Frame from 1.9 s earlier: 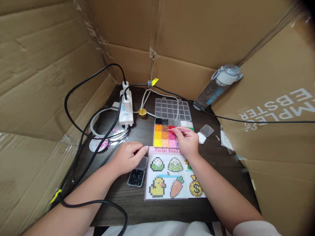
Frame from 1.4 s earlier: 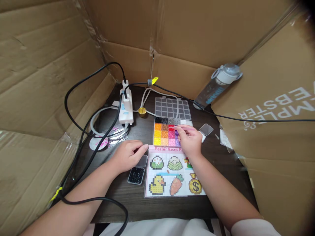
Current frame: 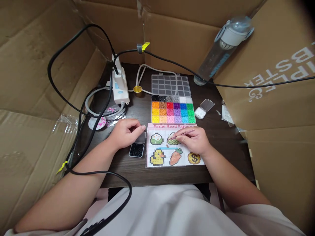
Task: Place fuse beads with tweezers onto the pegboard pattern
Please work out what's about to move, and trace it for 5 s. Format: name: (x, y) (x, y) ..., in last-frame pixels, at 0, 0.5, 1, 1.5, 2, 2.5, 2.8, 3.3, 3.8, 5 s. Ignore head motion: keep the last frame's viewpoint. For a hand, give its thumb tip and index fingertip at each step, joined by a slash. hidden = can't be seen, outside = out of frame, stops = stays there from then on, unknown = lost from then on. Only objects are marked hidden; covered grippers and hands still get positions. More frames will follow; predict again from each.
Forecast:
pink tweezers: (182, 134) (179, 137) (181, 135) (193, 104) (177, 105) (176, 106) (176, 106) (176, 105) (170, 128) (176, 131)
right hand: (175, 137)/(173, 139) (173, 139)/(170, 141) (174, 137)/(172, 139) (189, 105)/(186, 107) (171, 104)/(170, 106) (171, 104)/(169, 106) (171, 105)/(169, 106) (170, 104)/(169, 106) (163, 132)/(160, 134) (168, 138)/(166, 138)

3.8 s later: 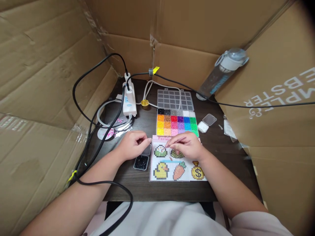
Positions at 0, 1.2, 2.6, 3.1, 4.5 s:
pink tweezers: (176, 142) (181, 144) (184, 123) (182, 119) (181, 119)
right hand: (169, 145)/(166, 147) (174, 150)/(172, 151) (177, 123)/(175, 123) (176, 118)/(174, 118) (175, 118)/(174, 119)

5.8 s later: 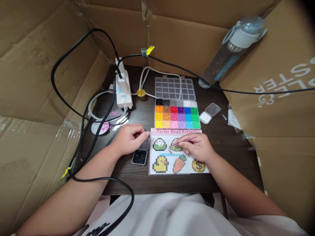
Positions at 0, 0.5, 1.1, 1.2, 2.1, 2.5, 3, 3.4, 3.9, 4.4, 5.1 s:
pink tweezers: (185, 140) (184, 141) (184, 142) (184, 142) (197, 118) (180, 111) (179, 111) (179, 110) (190, 110) (190, 144) (187, 146)
right hand: (178, 144)/(175, 144) (177, 145)/(174, 146) (177, 145)/(174, 145) (177, 145)/(174, 146) (189, 117)/(185, 118) (173, 109)/(171, 109) (172, 109)/(170, 110) (172, 108)/(170, 110) (181, 108)/(179, 110) (183, 145)/(180, 146) (179, 147)/(176, 148)

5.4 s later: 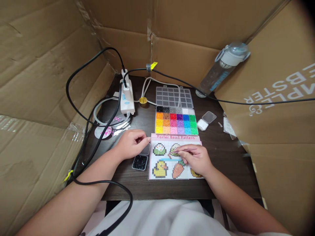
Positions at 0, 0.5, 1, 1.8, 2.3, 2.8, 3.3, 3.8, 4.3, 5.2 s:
pink tweezers: (186, 151) (187, 150) (187, 150) (205, 136) (225, 127) (219, 126) (217, 126) (211, 126) (194, 114) (192, 121)
left hand: (150, 139)/(143, 146) (150, 138)/(142, 145) (150, 138)/(142, 145) (150, 137)/(142, 145) (147, 132)/(139, 141) (139, 130)/(125, 138) (141, 127)/(123, 135) (139, 122)/(123, 131) (135, 121)/(119, 133) unknown
right hand: (178, 152)/(176, 153) (178, 151)/(176, 152) (179, 151)/(176, 153) (203, 136)/(200, 136) (231, 123)/(227, 127) (224, 123)/(223, 125) (223, 124)/(223, 125) (217, 125)/(215, 125) (188, 114)/(187, 113) (186, 117)/(183, 115)

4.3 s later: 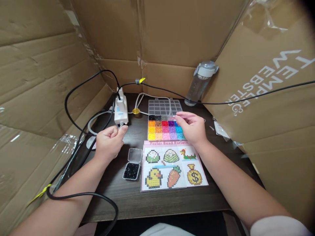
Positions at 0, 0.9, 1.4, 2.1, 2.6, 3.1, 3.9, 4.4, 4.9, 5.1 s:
pink tweezers: (181, 117) (181, 123) (171, 125) (170, 124) (171, 125) (179, 128) (180, 145) (184, 137) (178, 144) (178, 147)
right hand: (176, 117)/(175, 117) (175, 121)/(172, 118) (164, 123)/(161, 123) (164, 124)/(162, 123) (165, 124)/(162, 123) (171, 128)/(167, 127) (174, 149)/(172, 149) (181, 137)/(179, 138) (173, 148)/(171, 148) (172, 152)/(170, 151)

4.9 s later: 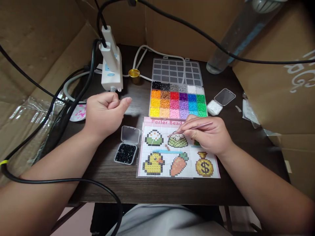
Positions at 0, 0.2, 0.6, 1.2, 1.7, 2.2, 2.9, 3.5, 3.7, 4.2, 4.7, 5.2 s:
pink tweezers: (191, 128) (190, 132) (188, 134) (188, 134) (191, 118) (192, 119) (185, 131) (184, 132) stops
left hand: (128, 101)/(106, 112) (130, 101)/(107, 112) (131, 102)/(108, 112) (131, 101)/(108, 112) (130, 103)/(108, 112) (131, 103)/(109, 112) stops
right hand: (183, 132)/(180, 132) (179, 136)/(176, 136) (178, 140)/(175, 139) (178, 139)/(175, 138) (187, 119)/(185, 118) (185, 121)/(183, 121) (176, 136)/(173, 136) (175, 137)/(172, 137) (176, 135)/(174, 135) (175, 137)/(173, 137) stops

